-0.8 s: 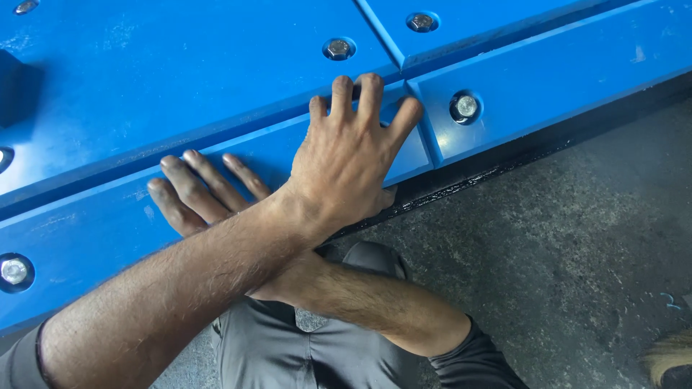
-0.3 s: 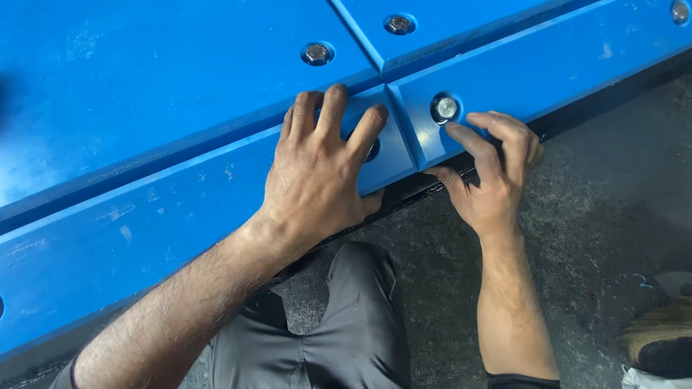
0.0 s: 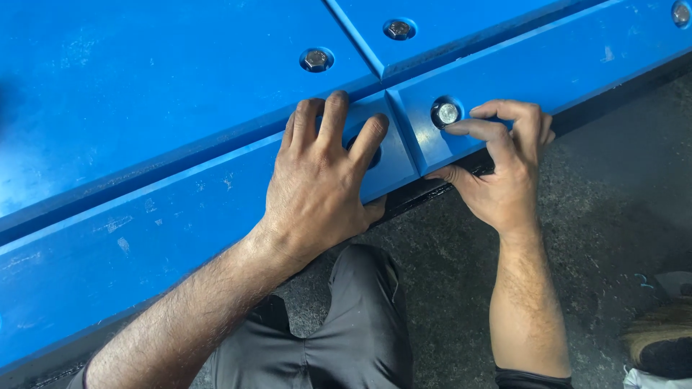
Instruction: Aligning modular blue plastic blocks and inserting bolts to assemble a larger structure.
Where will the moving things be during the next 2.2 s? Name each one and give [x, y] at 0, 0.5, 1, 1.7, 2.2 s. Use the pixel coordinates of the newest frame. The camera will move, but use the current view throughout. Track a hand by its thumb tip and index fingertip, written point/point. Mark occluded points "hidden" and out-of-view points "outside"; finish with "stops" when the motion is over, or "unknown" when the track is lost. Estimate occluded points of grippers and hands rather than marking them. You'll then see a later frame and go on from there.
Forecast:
long blue plastic block with two bolt holes: [184, 227] [190, 234] [259, 213] stops
left hand: [376, 203]/[380, 119] [379, 195]/[392, 133] [308, 278]/[312, 249] outside outside
right hand: [422, 175]/[455, 129] [426, 194]/[457, 141] [236, 162]/[229, 112] [183, 59]/[190, 30] [95, 12]/outside

